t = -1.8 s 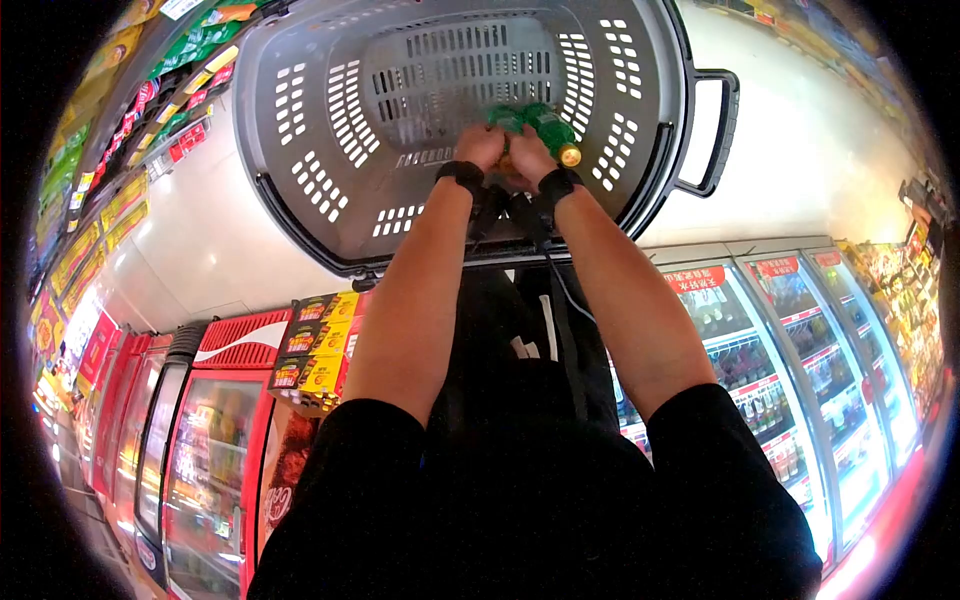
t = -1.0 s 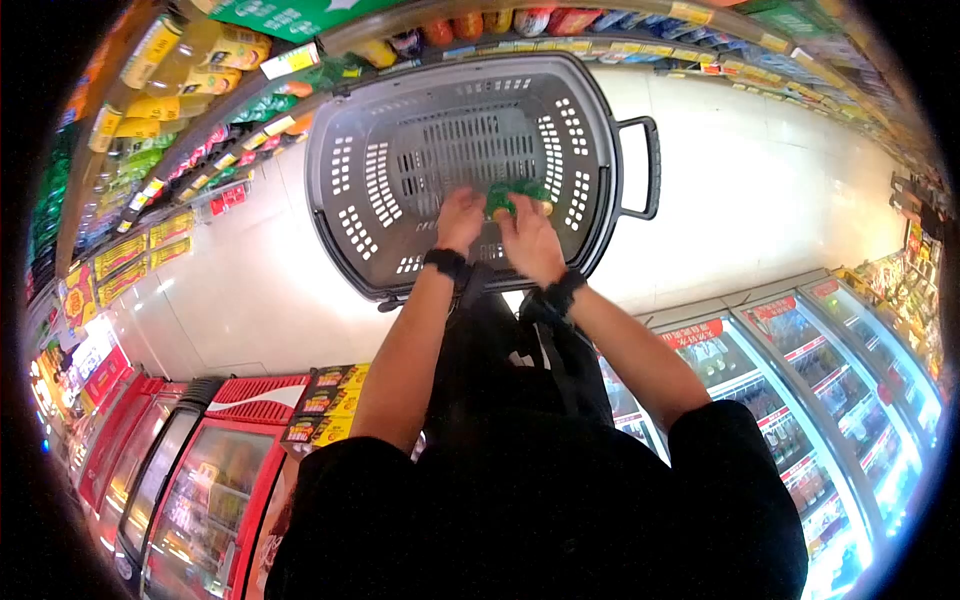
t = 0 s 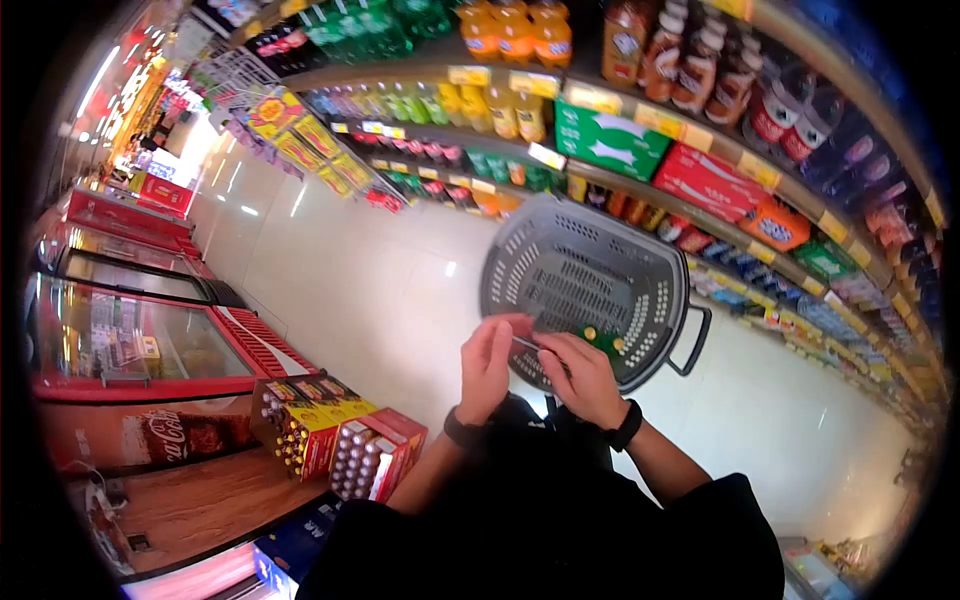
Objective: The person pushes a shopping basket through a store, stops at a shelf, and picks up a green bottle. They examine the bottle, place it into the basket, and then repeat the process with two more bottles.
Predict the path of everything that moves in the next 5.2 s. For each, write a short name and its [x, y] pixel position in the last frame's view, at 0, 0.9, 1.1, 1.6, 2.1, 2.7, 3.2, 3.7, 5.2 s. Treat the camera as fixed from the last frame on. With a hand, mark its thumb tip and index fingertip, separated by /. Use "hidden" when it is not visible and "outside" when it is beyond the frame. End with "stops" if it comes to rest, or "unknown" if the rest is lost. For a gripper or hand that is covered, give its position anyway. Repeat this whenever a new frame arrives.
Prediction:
left hand: [505, 324]/[522, 317] [281, 355]/[295, 347] [264, 353]/[279, 346] [253, 296]/[265, 289] [288, 202]/[299, 197] [315, 126]/[328, 124] [338, 107]/[349, 108] [346, 72]/[371, 75] [396, 20]/[417, 15]
right hand: [544, 357]/[539, 336] [295, 378]/[294, 367] [284, 371]/[286, 361] [267, 298]/[270, 294] [300, 203]/[304, 202] [322, 136]/[328, 134] [334, 122]/[342, 116] [364, 84]/[371, 80] [413, 2]/[438, 0]

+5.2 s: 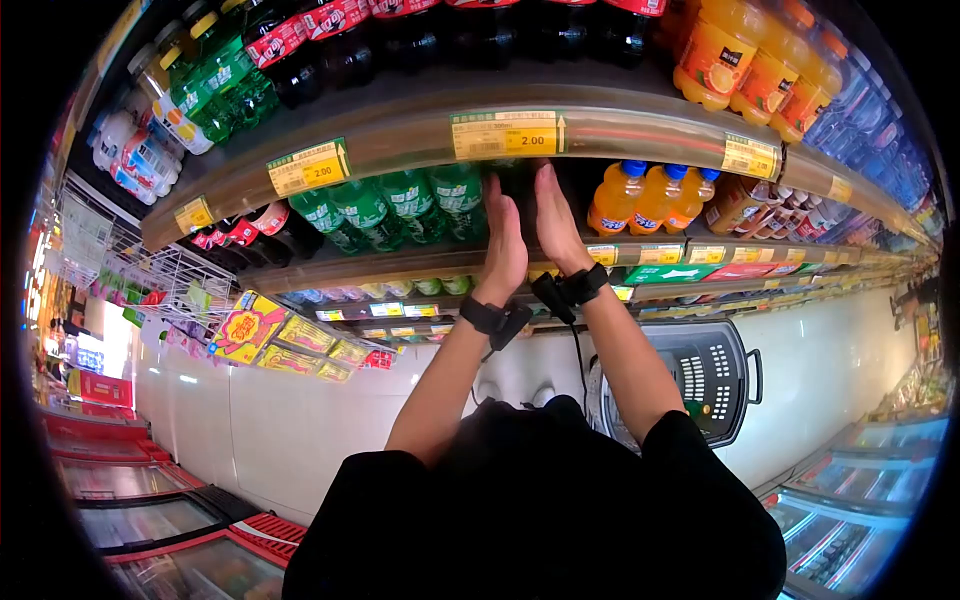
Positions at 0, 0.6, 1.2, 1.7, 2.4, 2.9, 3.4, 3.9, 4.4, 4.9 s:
green Sprite bottle with yellow cap: [516, 180] [516, 180] [517, 173] [523, 177] [542, 178] [546, 192] [556, 232] [629, 351] [727, 528] [761, 524]
left hand: [505, 195]/[501, 173] [513, 194]/[499, 173] [518, 186]/[497, 165] [516, 184]/[498, 168] [525, 206]/[524, 177] [533, 221]/[528, 195] [541, 259]/[534, 234] [596, 372]/[598, 329] [687, 530]/[710, 497] [724, 530]/[744, 498]
right hand: [543, 169]/[538, 151] [537, 161]/[531, 148] [522, 178]/[526, 152] [535, 168]/[534, 152] [552, 175]/[563, 159] [551, 199]/[577, 176] [559, 262]/[590, 236] [615, 384]/[645, 348] [700, 540]/[731, 514] [733, 538]/[758, 513]

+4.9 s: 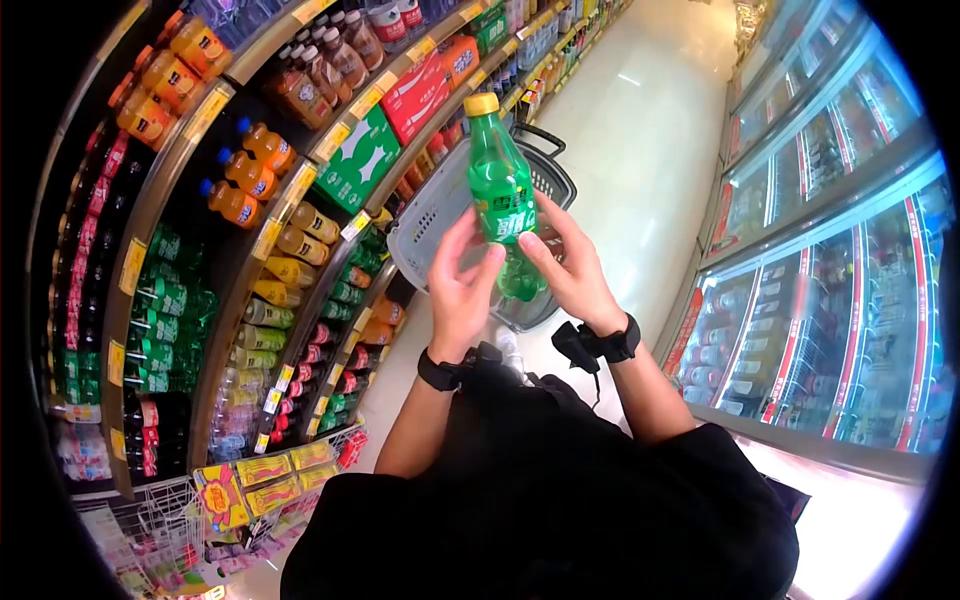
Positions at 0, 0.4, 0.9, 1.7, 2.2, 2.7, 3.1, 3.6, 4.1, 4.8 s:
green Sprite bottle with yellow cap: [504, 198] [488, 147] [488, 121] [514, 105] [481, 122] [463, 133] [460, 137] [475, 119] [473, 130] [459, 152]
left hand: [500, 250]/[475, 208] [486, 189]/[464, 157] [488, 156]/[469, 133] unknown
right hand: [523, 242]/[533, 196] [502, 180]/[513, 145] [505, 145]/[509, 116] [548, 116]/[525, 100] [517, 131]/[493, 115] [495, 143]/[477, 126] [488, 137]/[473, 134] [497, 112]/[485, 120] [483, 119]/[474, 127] [469, 143]/[465, 147]

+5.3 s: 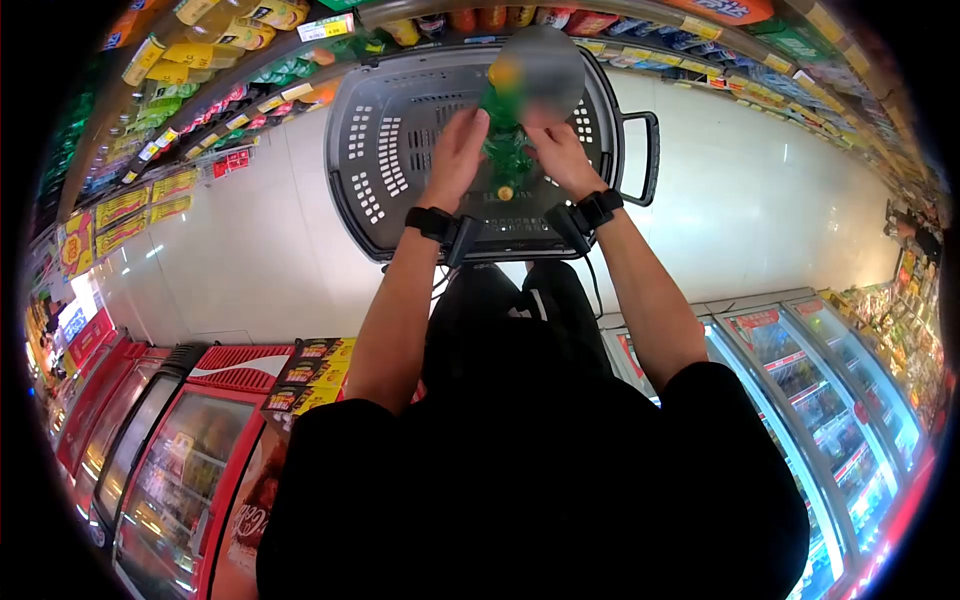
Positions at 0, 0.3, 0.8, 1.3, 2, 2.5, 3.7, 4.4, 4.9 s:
green Sprite bottle with yellow cap: [534, 174] [534, 174] [534, 174] [470, 129] [527, 147] [528, 176] stops
green Sprite bottle with yellow cap: [504, 111] [476, 122] [435, 147] [439, 153] [445, 159] [452, 157] [482, 138] [498, 128] [505, 140]
left hand: [482, 115]/[482, 111] [483, 137]/[467, 112] [456, 157]/[431, 148] [457, 160]/[432, 144] [462, 168]/[441, 145] [473, 167]/[449, 145] [501, 155]/[482, 136] [478, 120]/[477, 120] [492, 132]/[491, 131]
right hand: [525, 108]/[520, 106] [495, 121]/[500, 111] [476, 113]/[485, 115] [479, 144]/[479, 118] [514, 141]/[535, 128] [535, 186]/[543, 182] [501, 123]/[503, 130] [510, 104]/[506, 130] [509, 122]/[502, 122]

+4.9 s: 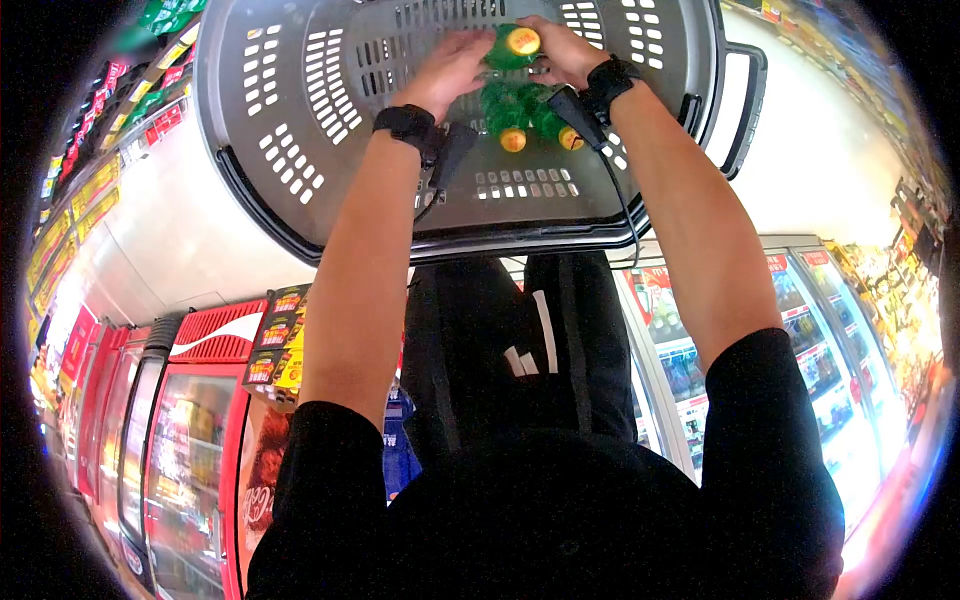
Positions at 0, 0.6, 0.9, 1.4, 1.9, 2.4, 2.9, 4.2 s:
green Sprite bottle with yellow cap: [509, 49] [508, 73] [504, 79] [505, 89] [505, 88] stops
left hand: [488, 38]/[485, 35] [491, 55]/[490, 52] [490, 58]/[490, 54] [492, 67]/[486, 62] [491, 64]/[490, 62] [484, 58]/[489, 55] [491, 58]/[491, 54] [492, 54]/[492, 54]
right hand: [516, 23]/[502, 22] [498, 39]/[504, 52] [495, 46]/[502, 60] [495, 57]/[504, 68] [488, 54]/[502, 61] [479, 49]/[503, 59] [484, 48]/[502, 60] [496, 39]/[515, 65]

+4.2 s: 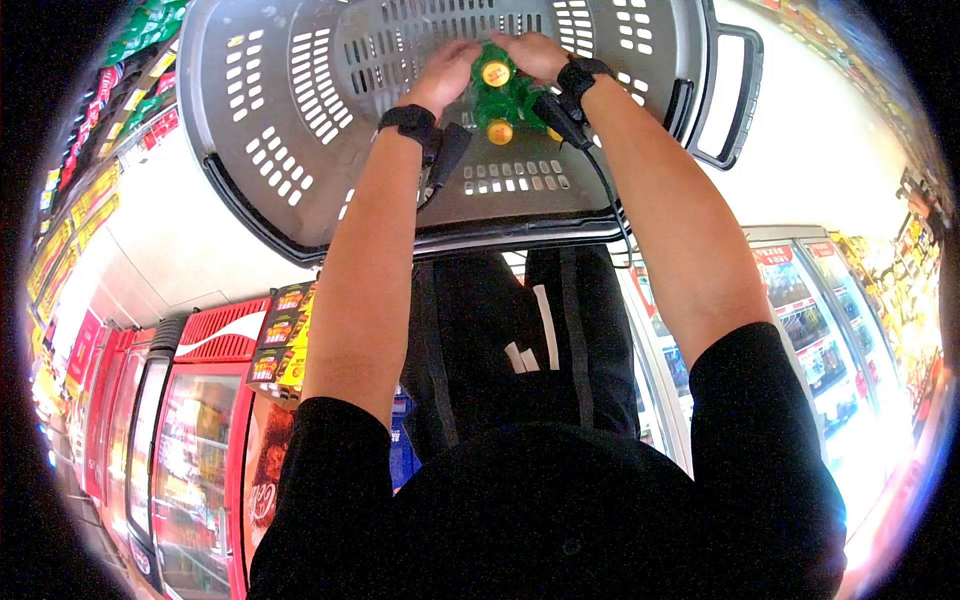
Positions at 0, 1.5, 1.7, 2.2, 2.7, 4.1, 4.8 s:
left hand: [478, 46]/[480, 47] [217, 466]/[225, 436] [254, 534]/[255, 509] [313, 598]/[314, 576] [226, 557]/[226, 541] [80, 475]/[74, 455] unknown
right hand: [482, 30]/[504, 56] [472, 557]/[463, 515] outside/[383, 593] [383, 584]/[360, 576] [276, 573]/[257, 567] unknown

